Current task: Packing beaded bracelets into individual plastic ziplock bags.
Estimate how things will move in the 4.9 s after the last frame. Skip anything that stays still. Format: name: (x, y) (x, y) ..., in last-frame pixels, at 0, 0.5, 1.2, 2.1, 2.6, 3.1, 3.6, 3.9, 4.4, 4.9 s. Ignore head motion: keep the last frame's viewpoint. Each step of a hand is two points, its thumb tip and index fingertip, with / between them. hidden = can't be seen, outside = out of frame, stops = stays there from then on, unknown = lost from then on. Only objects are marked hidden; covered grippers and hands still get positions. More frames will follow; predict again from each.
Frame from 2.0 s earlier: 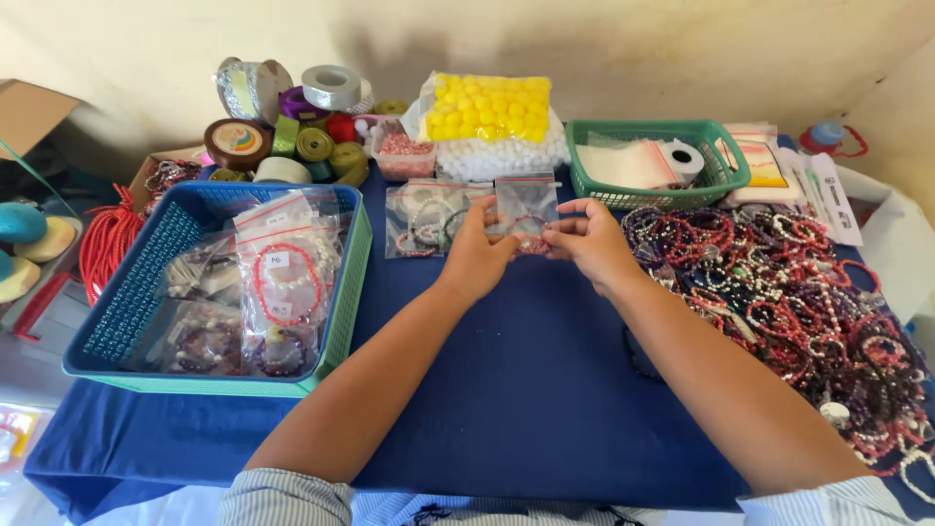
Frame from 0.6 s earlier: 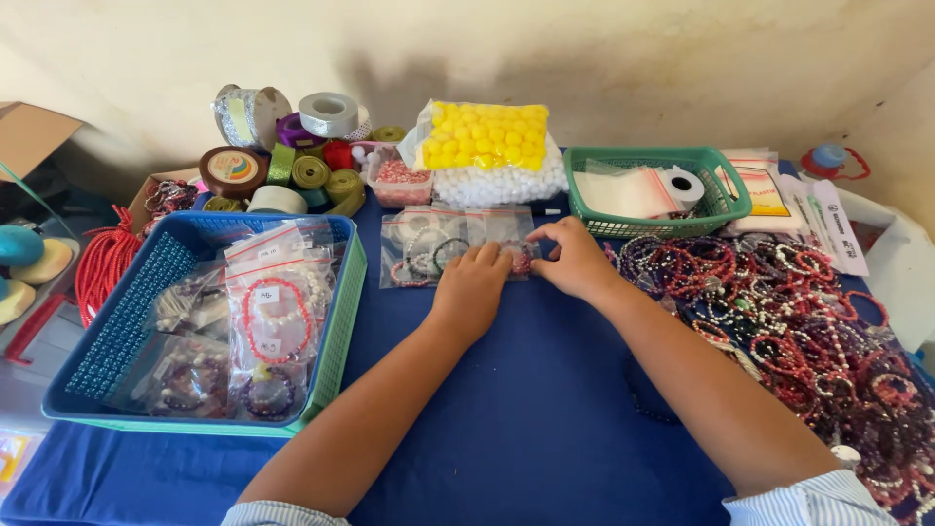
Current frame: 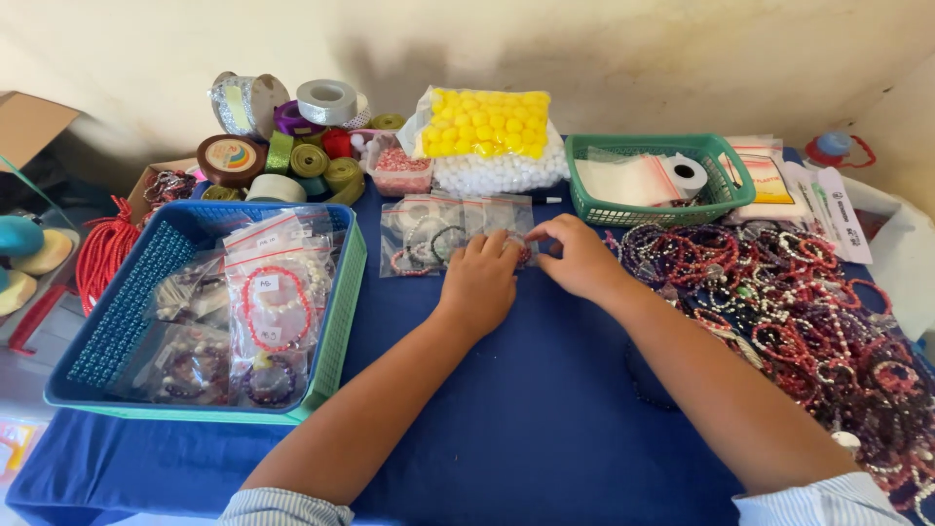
clear ziplock bag: hidden hidden hidden (634, 190) (626, 185) (574, 199) (501, 294) (503, 298) (487, 297) (486, 298)
left hand: (512, 279)/(514, 248) (593, 215)/(592, 198) (623, 202)/(613, 183) (609, 174)/(607, 166) (598, 172)/(608, 165) (528, 191)/(551, 183) (469, 272)/(480, 252) (508, 291)/(512, 276) (511, 287)/(507, 281) (509, 282)/(492, 276)
right hand: (537, 260)/(531, 240) (638, 214)/(640, 206) (651, 186)/(664, 184) (654, 185)/(657, 181) (652, 180)/(658, 177) (610, 194)/(611, 194) (540, 284)/(534, 277) (529, 291)/(527, 284) (524, 287)/(520, 279) (516, 298)/(516, 282)

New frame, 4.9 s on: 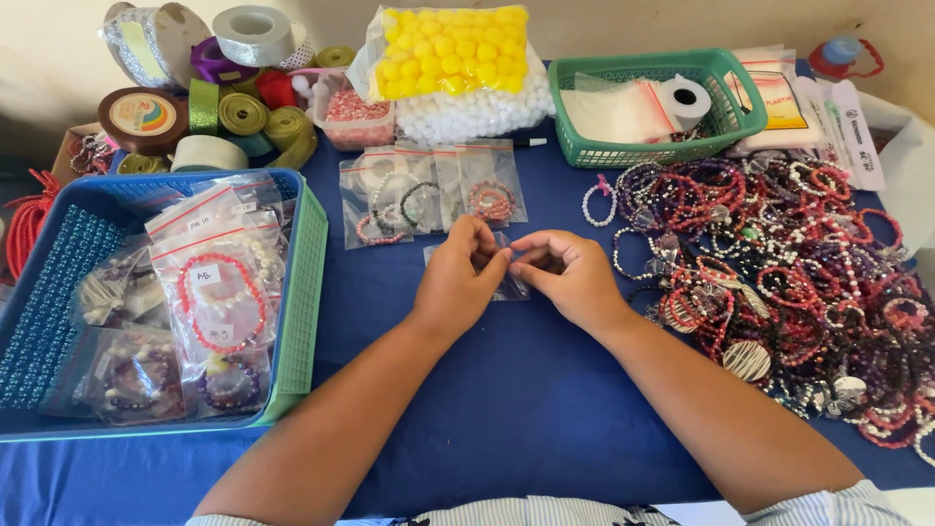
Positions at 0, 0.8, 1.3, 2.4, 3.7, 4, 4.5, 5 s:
clear ziplock bag: (482, 270) (487, 273) (488, 274) (500, 278) (498, 267) (498, 276) (509, 270) (504, 257)
left hand: (508, 252)/(488, 245) (515, 261)/(510, 240) (513, 262)/(512, 243) (508, 249)/(506, 231) (501, 235)/(492, 236) (506, 244)/(500, 240) (536, 315)/(525, 224) (529, 288)/(505, 221)
right hand: (516, 268)/(516, 248) (521, 261)/(515, 250) (520, 262)/(516, 251) (523, 255)/(517, 242) (506, 299)/(510, 239) (512, 278)/(515, 226) (534, 244)/(534, 242) (542, 236)/(542, 230)

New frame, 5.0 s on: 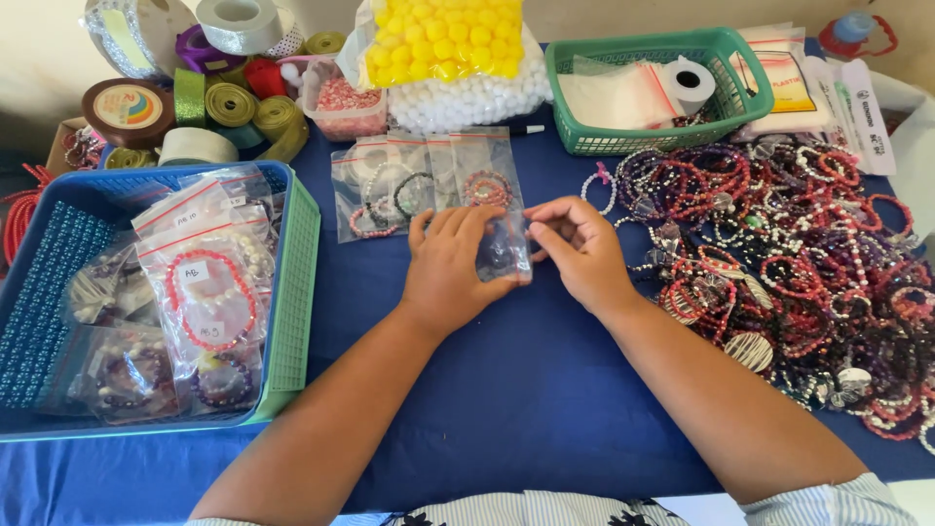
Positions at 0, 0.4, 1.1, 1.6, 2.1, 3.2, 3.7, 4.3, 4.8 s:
left hand: (523, 281)/(498, 212) (504, 264)/(485, 210) (511, 264)/(498, 211) (507, 263)/(512, 219) (467, 253)/(488, 209) (506, 275)/(507, 221) (584, 287)/(597, 230) (720, 254)/(733, 213) (766, 223)/(787, 211)
right hand: (537, 227)/(536, 221) (506, 273)/(507, 260) (520, 244)/(516, 240) (544, 233)/(528, 230) (521, 253)/(518, 214) (531, 247)/(522, 225) (612, 225)/(619, 196) (767, 218)/(778, 203) (831, 224)/(828, 206)

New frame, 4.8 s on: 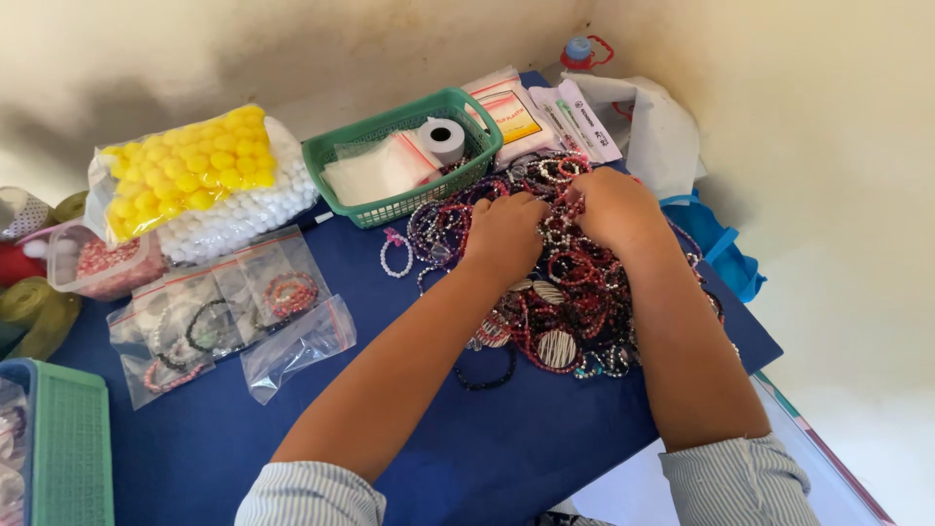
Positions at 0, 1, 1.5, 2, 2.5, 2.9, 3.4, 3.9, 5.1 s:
pink and white beaded bracelet: hidden (556, 206) (526, 212) (448, 243) (369, 317) (336, 393) (326, 393) (319, 401) (312, 393)
small red beaded bracelet: hidden hidden (534, 206) (453, 236) (369, 298) (357, 366) (342, 349) hidden (352, 361)
left hand: (532, 234)/(543, 218) (555, 225)/(550, 211) (520, 233)/(520, 215) (448, 235)/(439, 232) (360, 294)/(357, 288) (311, 368)/(309, 364) (288, 383)/(286, 368) (292, 383)/(290, 366) (281, 384)/(280, 371)
right hand: (582, 217)/(574, 202) (569, 210)/(564, 201) (528, 219)/(519, 196) (467, 229)/(453, 207) (387, 284)/(365, 268) (335, 344)/(326, 331) (324, 365)/(320, 351) (315, 364)/(305, 354) (329, 372)/(330, 355)

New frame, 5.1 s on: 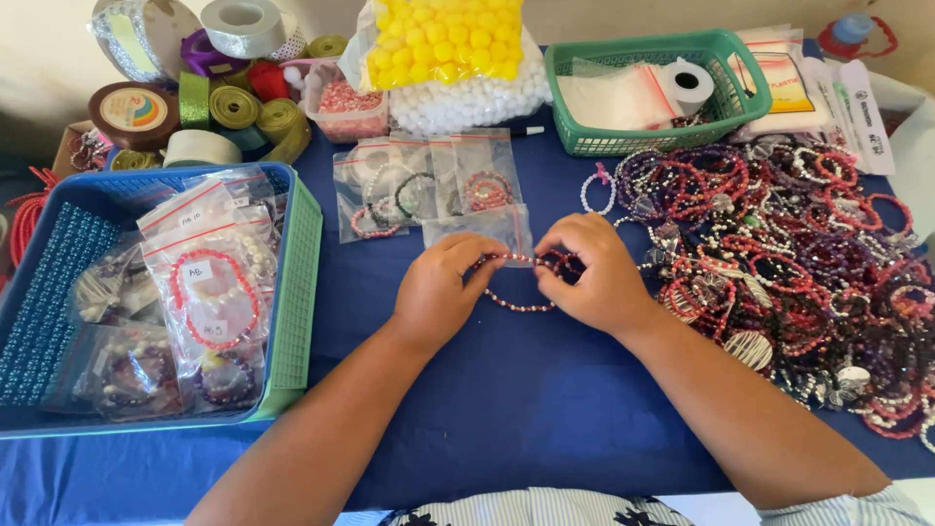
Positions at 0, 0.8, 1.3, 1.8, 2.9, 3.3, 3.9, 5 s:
clear ziplock bag: (476, 234) (476, 234) (476, 234) (483, 245) (503, 251) (504, 256) (491, 257) (490, 264)
pink and white beaded bracelet: (520, 282) (520, 276) (520, 283) (516, 279) (561, 235) (558, 228) (535, 247) (532, 263)
left hand: (497, 263)/(500, 252) (496, 261)/(496, 249) (496, 265)/(499, 254) (512, 324)/(509, 250) (547, 297)/(503, 214) (541, 299)/(508, 231) (527, 294)/(497, 223) (529, 304)/(507, 224)
right hand: (540, 270)/(548, 255) (553, 249)/(561, 246) (517, 310)/(524, 262) (530, 308)/(531, 285) (577, 257)/(588, 249) (575, 249)/(585, 240) (560, 265)/(564, 258) (578, 270)/(571, 240)

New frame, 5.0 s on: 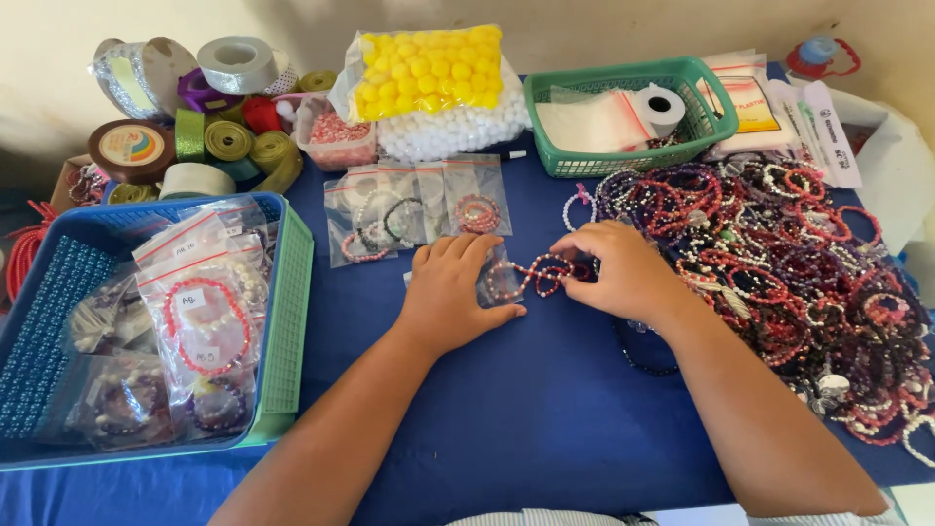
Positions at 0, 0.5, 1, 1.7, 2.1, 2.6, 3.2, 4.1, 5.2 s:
clear ziplock bag: (482, 279) (485, 281) (479, 281) (487, 273) (479, 278) (478, 261) (462, 273) (483, 285) (478, 287)
pink and white beaded bracelet: (522, 278) (510, 279) (495, 283) (493, 288) (484, 286) (477, 276) (468, 263) (489, 291) (484, 296)
small red beaded bracelet: (552, 279) (552, 279) (552, 279) (552, 279) (552, 279) (552, 283) (556, 279) (491, 256) (514, 250)
left hand: (520, 317)/(496, 240) (523, 317)/(503, 239) (519, 302)/(501, 235) (490, 247)/(489, 241) (475, 250)/(455, 223) (529, 285)/(532, 258) (552, 286)/(545, 276) (474, 235)/(490, 223) (470, 225)/(465, 220)
right hand: (566, 283)/(558, 254) (536, 287)/(536, 265) (516, 293)/(513, 271) (509, 228)/(502, 220) (538, 236)/(533, 225) (566, 284)/(566, 269) (567, 279)/(568, 270) (515, 251)/(498, 237) (526, 239)/(509, 231)

